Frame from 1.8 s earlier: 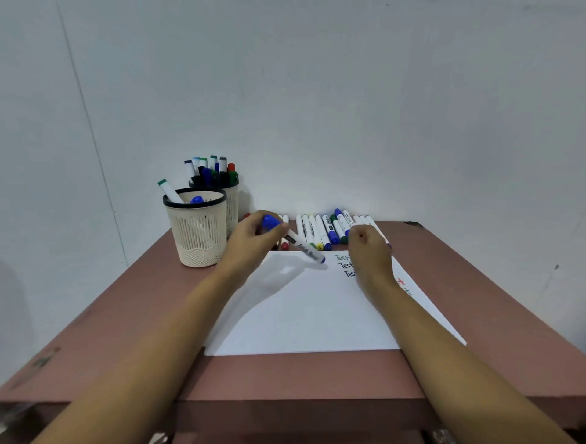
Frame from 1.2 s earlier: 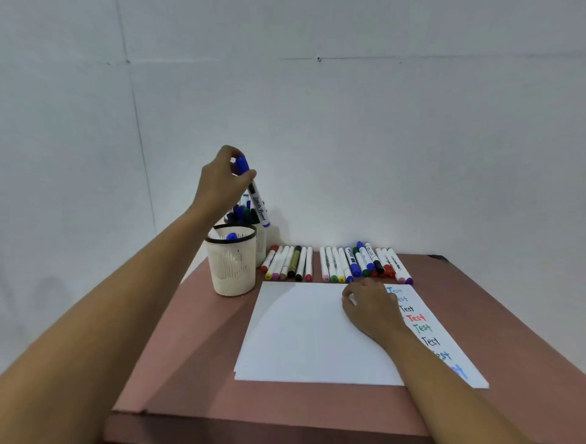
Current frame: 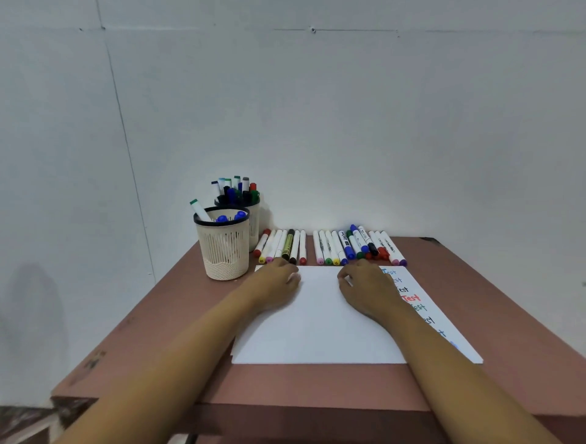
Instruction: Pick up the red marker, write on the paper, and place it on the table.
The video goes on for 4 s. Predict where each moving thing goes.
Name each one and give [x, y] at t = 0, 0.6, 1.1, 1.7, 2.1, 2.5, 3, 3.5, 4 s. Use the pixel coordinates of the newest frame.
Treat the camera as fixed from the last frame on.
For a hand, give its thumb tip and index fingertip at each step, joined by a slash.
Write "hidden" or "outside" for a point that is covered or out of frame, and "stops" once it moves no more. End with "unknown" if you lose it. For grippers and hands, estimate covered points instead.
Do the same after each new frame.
white marker with red end: [302, 247] [301, 247] [318, 229] [341, 255] [335, 254] [341, 271] [347, 278] [344, 251] [342, 250]
left hand: [298, 273]/[296, 275] [297, 275]/[296, 273] [297, 273]/[293, 278] [317, 265]/[314, 251] [317, 266]/[314, 256] [305, 246]/[312, 249] [306, 264]/[306, 262] [318, 266]/[313, 273] [323, 259]/[323, 262]
right hand: [342, 274]/[339, 273] [299, 258]/[302, 251] [326, 225]/[319, 224] [361, 226]/[361, 248] [341, 237]/[338, 251] [339, 245]/[334, 258] [333, 255]/[324, 280] [333, 247]/[328, 257] [338, 240]/[332, 256]

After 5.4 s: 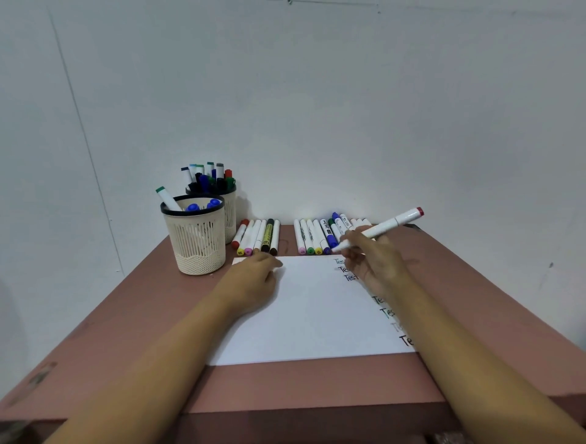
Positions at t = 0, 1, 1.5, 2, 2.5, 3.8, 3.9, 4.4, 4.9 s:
white marker with red end: [378, 230] [385, 247] [386, 247] [389, 246] [393, 244] [392, 245] [392, 242] [398, 242] [374, 235]
left hand: [272, 269]/[282, 262] [276, 271]/[284, 266] [276, 272]/[284, 266] [277, 272]/[283, 266] [276, 272]/[283, 266] [274, 273]/[277, 268] [273, 273]/[272, 273] [277, 250]/[271, 257] [299, 262]/[308, 244]
right hand: [344, 234]/[351, 234] [358, 265]/[365, 265] [359, 264]/[371, 264] [360, 262]/[371, 263] [363, 260]/[375, 261] [365, 259]/[373, 261] [364, 259]/[373, 261] [369, 254]/[371, 255] [355, 225]/[345, 242]

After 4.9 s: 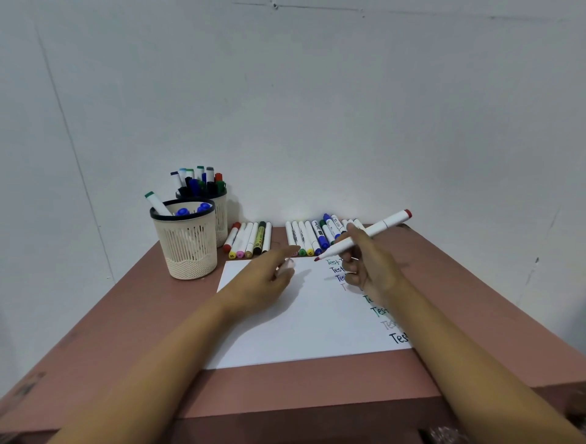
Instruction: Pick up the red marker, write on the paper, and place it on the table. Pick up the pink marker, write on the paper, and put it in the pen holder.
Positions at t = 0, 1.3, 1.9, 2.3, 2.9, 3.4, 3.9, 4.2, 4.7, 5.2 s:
white marker with red end: [363, 235] [337, 247] [300, 258] [309, 262] [418, 260] [419, 266] [417, 264] [421, 268] [426, 275] [426, 275]
left hand: [291, 264]/[299, 246] [305, 260]/[304, 267] [277, 246]/[282, 264] [279, 236]/[277, 248] [277, 277]/[274, 262] [276, 278]/[274, 264] [276, 278]/[274, 264] [277, 277]/[275, 263] [278, 278]/[275, 263] [273, 271]/[276, 272]
right hand: [344, 226]/[335, 243] [316, 243]/[315, 250] [311, 261]/[307, 248] [314, 265]/[308, 254] [428, 264]/[429, 269] [429, 272]/[434, 279] [424, 267]/[434, 274] [391, 242]/[398, 251] [298, 243]/[297, 241] [303, 232]/[302, 228]

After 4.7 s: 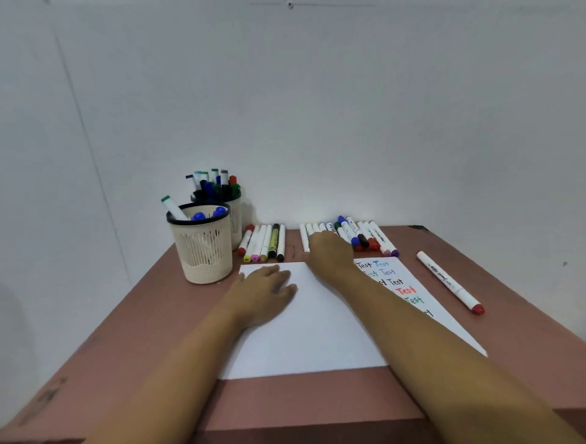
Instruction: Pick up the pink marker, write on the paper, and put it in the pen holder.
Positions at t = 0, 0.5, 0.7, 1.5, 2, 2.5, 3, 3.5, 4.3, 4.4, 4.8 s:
white marker with pink end: [305, 238] [303, 236] [319, 230] [338, 253] [339, 247] [385, 242] [410, 254] [403, 257] [405, 257] [405, 257] [411, 254]
left hand: [294, 283]/[291, 268] [289, 276]/[291, 276] [286, 278]/[284, 287] [307, 263]/[300, 262] [315, 260]/[312, 255] [280, 271]/[281, 262] [281, 279]/[286, 271] stops
right hand: [313, 246]/[312, 244] [319, 235]/[317, 231] [331, 221]/[334, 226] [373, 222]/[361, 243] [320, 244]/[319, 254] [360, 241]/[356, 239] [379, 272]/[384, 276] [373, 275]/[380, 278] [374, 274]/[387, 276] [375, 273]/[387, 277] [380, 272]/[393, 276]

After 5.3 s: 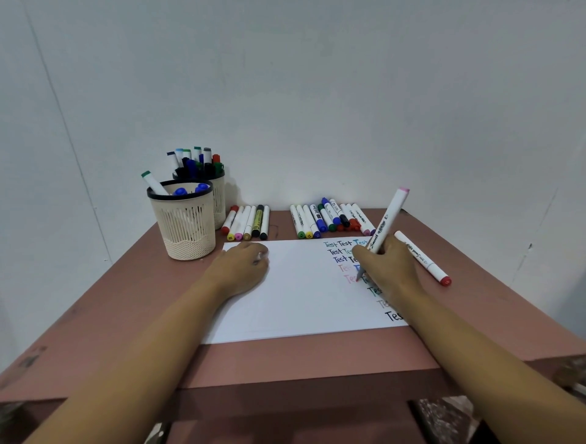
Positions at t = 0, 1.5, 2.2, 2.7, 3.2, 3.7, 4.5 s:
white marker with pink end: [383, 232] [392, 224] [346, 210] [329, 215] [328, 215] [253, 224] [177, 135]
left hand: [263, 256]/[267, 250] [263, 234]/[263, 238] [286, 244]/[282, 244] [292, 234]/[296, 241] [292, 232]/[291, 247] [245, 192]/[248, 193] [171, 97]/[163, 91]
right hand: [356, 248]/[368, 253] [365, 238]/[366, 240] [315, 218]/[314, 224] [296, 223]/[296, 231] [296, 222]/[298, 231] [339, 214]/[324, 227] [302, 251]/[298, 248]

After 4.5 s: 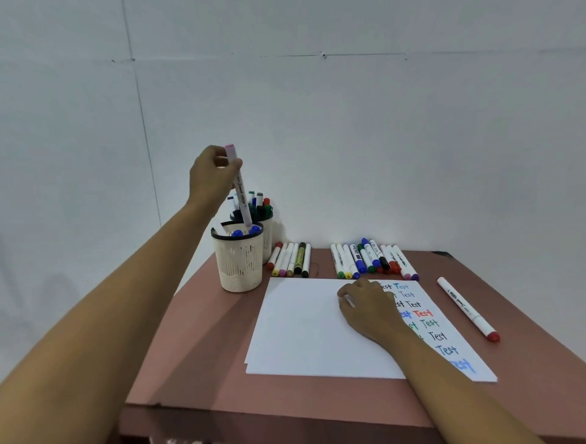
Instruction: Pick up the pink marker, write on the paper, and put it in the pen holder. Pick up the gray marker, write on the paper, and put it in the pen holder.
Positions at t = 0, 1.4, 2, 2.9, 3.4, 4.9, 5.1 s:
white marker with pink end: [240, 189] [247, 226] stops
white marker with dark gray end: [306, 260] [306, 260] [308, 253] [349, 278] [357, 280] [422, 275] [431, 285]
left hand: [237, 159]/[231, 154] [304, 291]/[300, 289] [304, 291]/[300, 290] [324, 286]/[312, 288] [335, 292]/[324, 296] [298, 298]/[305, 288] [298, 299]/[305, 290]
right hand: [341, 292]/[338, 289] [327, 272]/[330, 280] [305, 260]/[313, 256] [381, 266]/[373, 257] [345, 275]/[341, 282] [389, 280]/[391, 288] [398, 300]/[402, 301]

